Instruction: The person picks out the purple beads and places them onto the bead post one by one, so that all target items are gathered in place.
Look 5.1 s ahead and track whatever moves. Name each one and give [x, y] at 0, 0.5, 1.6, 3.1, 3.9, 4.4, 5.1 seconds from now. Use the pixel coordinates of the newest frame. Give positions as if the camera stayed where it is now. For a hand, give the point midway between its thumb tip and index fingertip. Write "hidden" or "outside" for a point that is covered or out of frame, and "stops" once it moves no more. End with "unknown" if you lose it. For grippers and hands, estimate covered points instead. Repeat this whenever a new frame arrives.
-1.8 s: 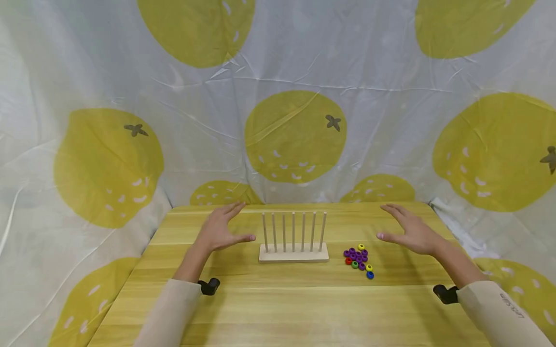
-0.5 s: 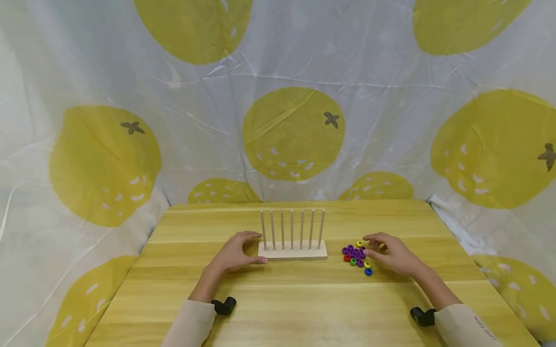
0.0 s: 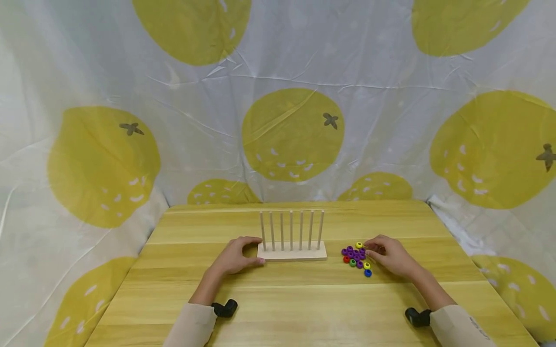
purple bead: [362, 251] [363, 252] [361, 251] [352, 223] [328, 203] [304, 199] [275, 204]
right hand: [361, 250] [359, 252] [358, 253] [347, 228] [323, 207] [299, 203] [269, 208]

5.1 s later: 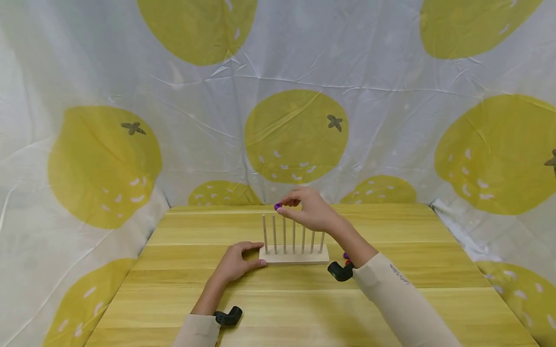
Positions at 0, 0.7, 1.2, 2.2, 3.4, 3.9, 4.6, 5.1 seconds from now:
purple bead: [278, 206] [263, 213] [264, 215] [267, 252] stops
right hand: [272, 211] [258, 218] [258, 219] [268, 213] [349, 224] [358, 237] [362, 259] [360, 263]

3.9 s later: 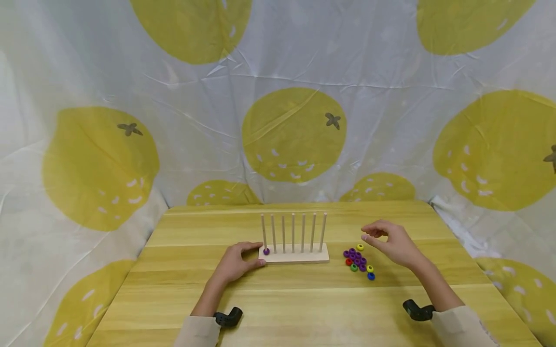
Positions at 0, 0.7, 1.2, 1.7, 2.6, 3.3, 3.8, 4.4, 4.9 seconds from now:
purple bead: [363, 260] [363, 260] [363, 260] [364, 262] [364, 262] [363, 252] [359, 232] [342, 215] [325, 209]
right hand: [357, 236] [362, 257] [360, 262] [358, 262] [357, 264] [359, 255] [354, 236] [337, 219] [320, 214]

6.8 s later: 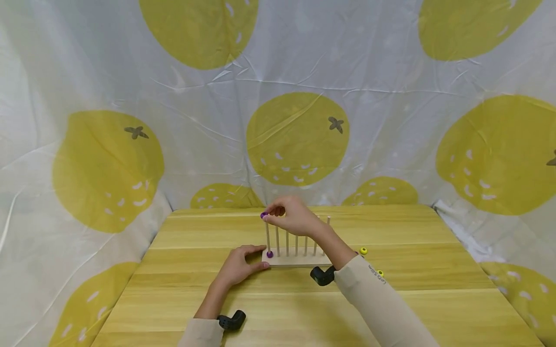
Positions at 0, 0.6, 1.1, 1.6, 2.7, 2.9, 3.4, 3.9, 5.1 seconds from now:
purple bead: [264, 215] [267, 214] [266, 217] [269, 252] stops
right hand: [258, 220] [260, 219] [260, 220] [260, 221] [287, 211] [300, 209] [335, 214] [356, 228] [369, 259]

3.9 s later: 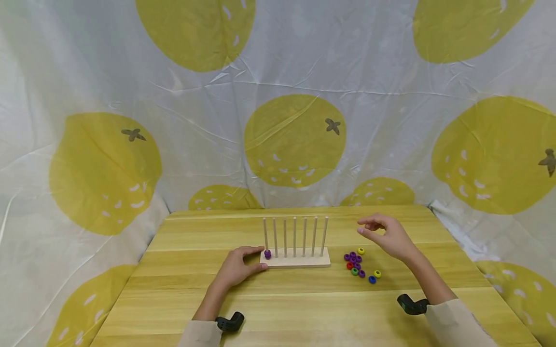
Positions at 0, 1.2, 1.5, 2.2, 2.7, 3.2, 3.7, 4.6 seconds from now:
right hand: [353, 229] [366, 259] [365, 262] [360, 271] [357, 274] [357, 275] [356, 275] [359, 270]

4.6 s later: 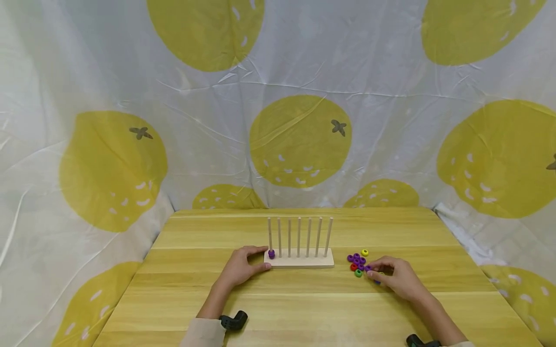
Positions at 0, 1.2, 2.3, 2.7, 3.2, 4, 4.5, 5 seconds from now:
purple bead: [367, 269] [361, 241] [333, 215] [319, 208] [299, 205] [272, 212] [269, 213] [269, 216]
right hand: [363, 272] [356, 245] [328, 219] [315, 212] [294, 209] [266, 216] [263, 217] [263, 221]

